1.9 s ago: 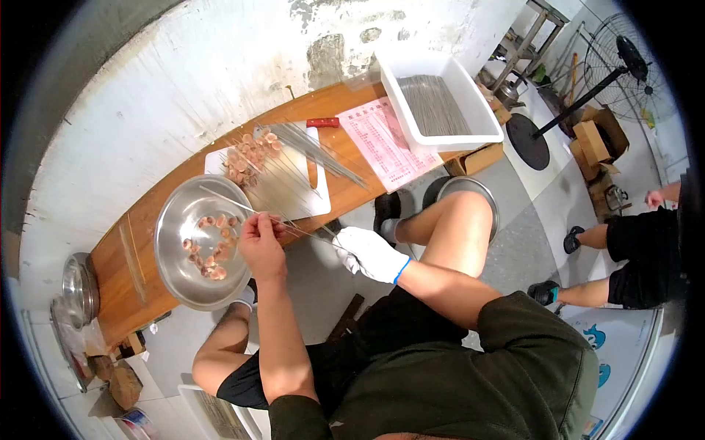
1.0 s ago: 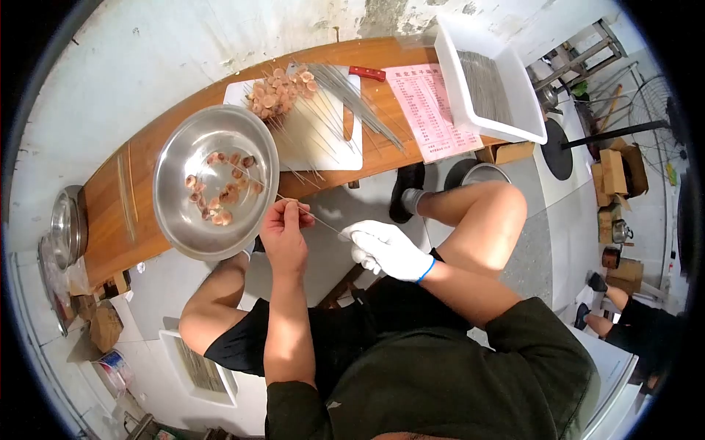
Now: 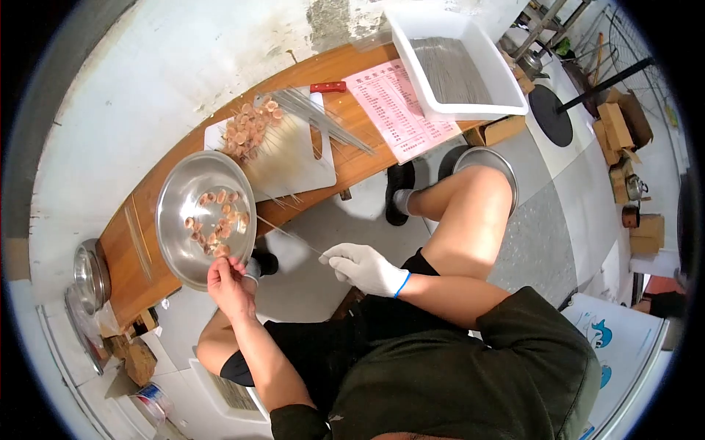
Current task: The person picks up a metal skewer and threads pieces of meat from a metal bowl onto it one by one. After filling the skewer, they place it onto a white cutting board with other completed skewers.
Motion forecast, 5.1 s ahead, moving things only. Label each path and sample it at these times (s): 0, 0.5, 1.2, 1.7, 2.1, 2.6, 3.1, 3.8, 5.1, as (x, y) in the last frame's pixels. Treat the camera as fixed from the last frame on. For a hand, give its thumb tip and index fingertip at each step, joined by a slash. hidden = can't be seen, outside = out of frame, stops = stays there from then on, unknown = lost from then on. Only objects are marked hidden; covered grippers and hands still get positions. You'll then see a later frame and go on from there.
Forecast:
thin metal skewer: (284, 233) (288, 232) (285, 210) (282, 208) (284, 212) (280, 226) (272, 256) (269, 256) (269, 261)
round meat slice: hidden hidden hidden hidden hidden (212, 200) (200, 232) (200, 236) (201, 239)
left hand: (221, 259)/(226, 259) (207, 251)/(212, 253) (190, 241)/(196, 241) (226, 208)/(223, 211) (225, 199)/(223, 195) (212, 204)/(215, 199) (198, 238)/(203, 228) (198, 243)/(201, 234) (197, 244)/(203, 236)
right hand: (335, 263)/(328, 263) (338, 262)/(330, 263) (337, 254)/(324, 250) (336, 250)/(325, 246) (335, 249)/(324, 247) (331, 256)/(322, 251) (332, 273)/(322, 263) (335, 274)/(326, 265) (335, 279)/(327, 270)

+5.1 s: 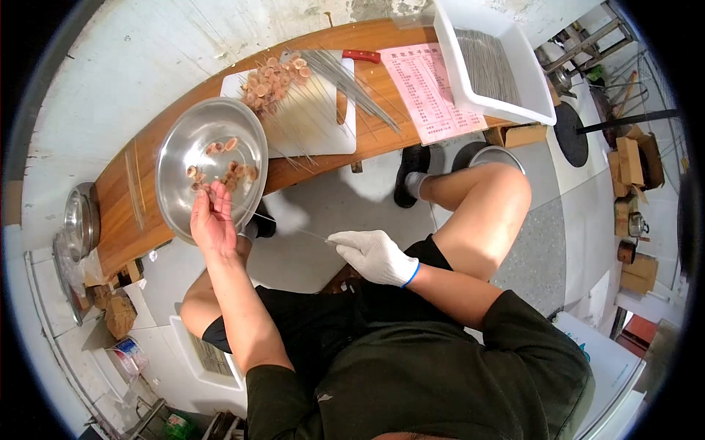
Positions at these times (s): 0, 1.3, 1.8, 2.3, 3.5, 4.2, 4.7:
thin metal skewer: (275, 221) (282, 221) (283, 221) (285, 220) (303, 209) (296, 189) (281, 207)
round meat slice: (204, 188) (219, 189) (222, 194) (227, 192) (282, 192) (285, 180) (273, 203)
left hand: (199, 193)/(206, 186) (215, 193)/(222, 188) (217, 197)/(226, 192) (224, 196)/(231, 192) (277, 190)/(286, 187) (236, 173)/(226, 174) (208, 183)/(215, 177)
right hand: (344, 250)/(336, 239) (347, 251)/(338, 244) (347, 249)/(338, 243) (346, 250)/(337, 245) (343, 235)/(335, 233) (344, 222)/(337, 220) (341, 233)/(332, 228)

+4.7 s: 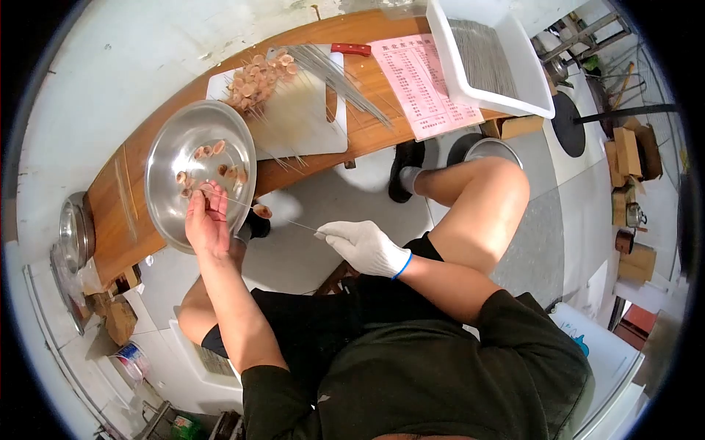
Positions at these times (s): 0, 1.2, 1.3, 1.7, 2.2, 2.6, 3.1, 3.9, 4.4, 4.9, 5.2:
thin metal skewer: (271, 214) (269, 229) (268, 229) (267, 227) (266, 227) (264, 229) stops
round meat slice: (262, 211) (264, 227) (264, 228) (264, 225) (263, 226) (263, 229) stops
round meat slice: (203, 188) (200, 201) (199, 202) (199, 205) (202, 206) (200, 209) (196, 214) stops
left hand: (196, 192)/(203, 185) (191, 208)/(198, 197) (191, 209)/(197, 197) (195, 211)/(196, 196) (194, 210)/(202, 196) (191, 214)/(200, 199) (187, 218)/(193, 202) stops
right hand: (333, 239)/(324, 234) (335, 250)/(326, 244) stops

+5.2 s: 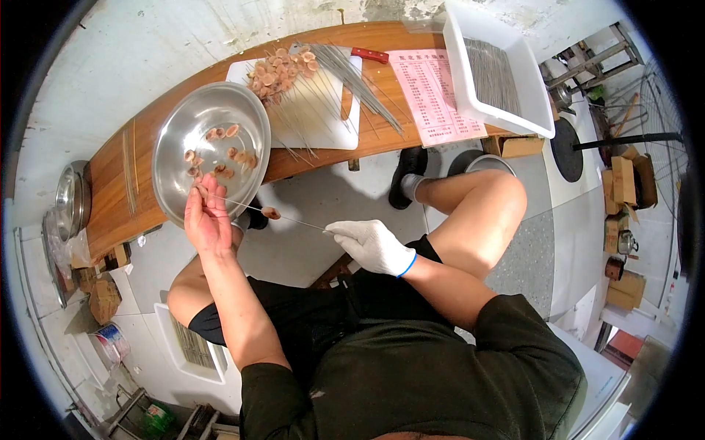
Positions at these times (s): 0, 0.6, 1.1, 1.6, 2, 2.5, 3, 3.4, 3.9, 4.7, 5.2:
round meat slice: (202, 188) (203, 188) (206, 185) (206, 182) (208, 181) (209, 182) (211, 185) (213, 184) (213, 184) (215, 180) (216, 175)
left hand: (192, 193)/(198, 178) (195, 191)/(200, 179) (198, 189)/(204, 177) (196, 188)/(203, 176) (200, 188)/(207, 176) (204, 187)/(213, 175) (206, 189)/(214, 178) (207, 188)/(216, 179) (210, 188)/(219, 183) (208, 183)/(218, 174) (209, 181)/(217, 172)
right hand: (341, 238)/(332, 230) (340, 243)/(332, 237) (338, 246)/(330, 240) (340, 248)/(331, 242) (340, 248)/(331, 242) (339, 250)/(330, 245) (340, 246)/(331, 241) (342, 246)/(332, 239) (343, 245)/(335, 239) (342, 243)/(332, 237) (340, 251)/(330, 246)

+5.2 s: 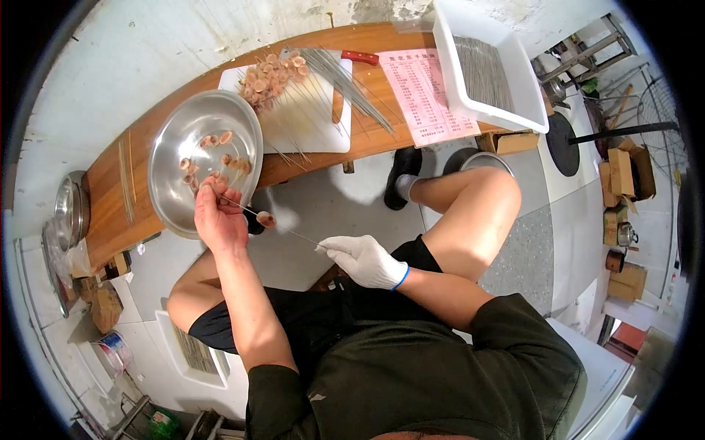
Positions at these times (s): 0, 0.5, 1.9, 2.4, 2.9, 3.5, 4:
thin metal skewer: (266, 219) (268, 218) hidden (265, 218) (272, 215) (277, 216) (285, 215)
round meat slice: (209, 183) (210, 186) (218, 187) (212, 190) (223, 189) (234, 194) (247, 193)
left hand: (203, 188)/(211, 180) (207, 189)/(214, 181) (216, 192)/(223, 183) (206, 193)/(215, 181) (214, 192)/(223, 185) (225, 191)/(236, 187) (235, 188)/(247, 184)

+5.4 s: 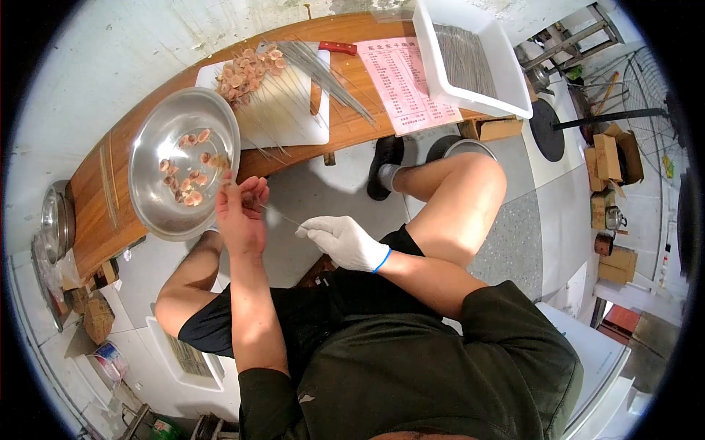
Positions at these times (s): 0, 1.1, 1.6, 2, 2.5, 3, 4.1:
thin metal skewer: (266, 207) (259, 180) (258, 181) (249, 209) stops
round meat slice: (250, 198) (257, 178) (255, 178) (246, 207) stops
round meat slice: (231, 185) (241, 167) (240, 169) (229, 201) stops
left hand: (231, 185)/(232, 172) (177, 185)/(181, 191) (189, 180)/(190, 180) (173, 190)/(179, 181) stops
right hand: (313, 234)/(303, 233) (318, 219)/(307, 220) (317, 216)/(308, 216) (313, 231)/(305, 227) (316, 233)/(309, 227) stops

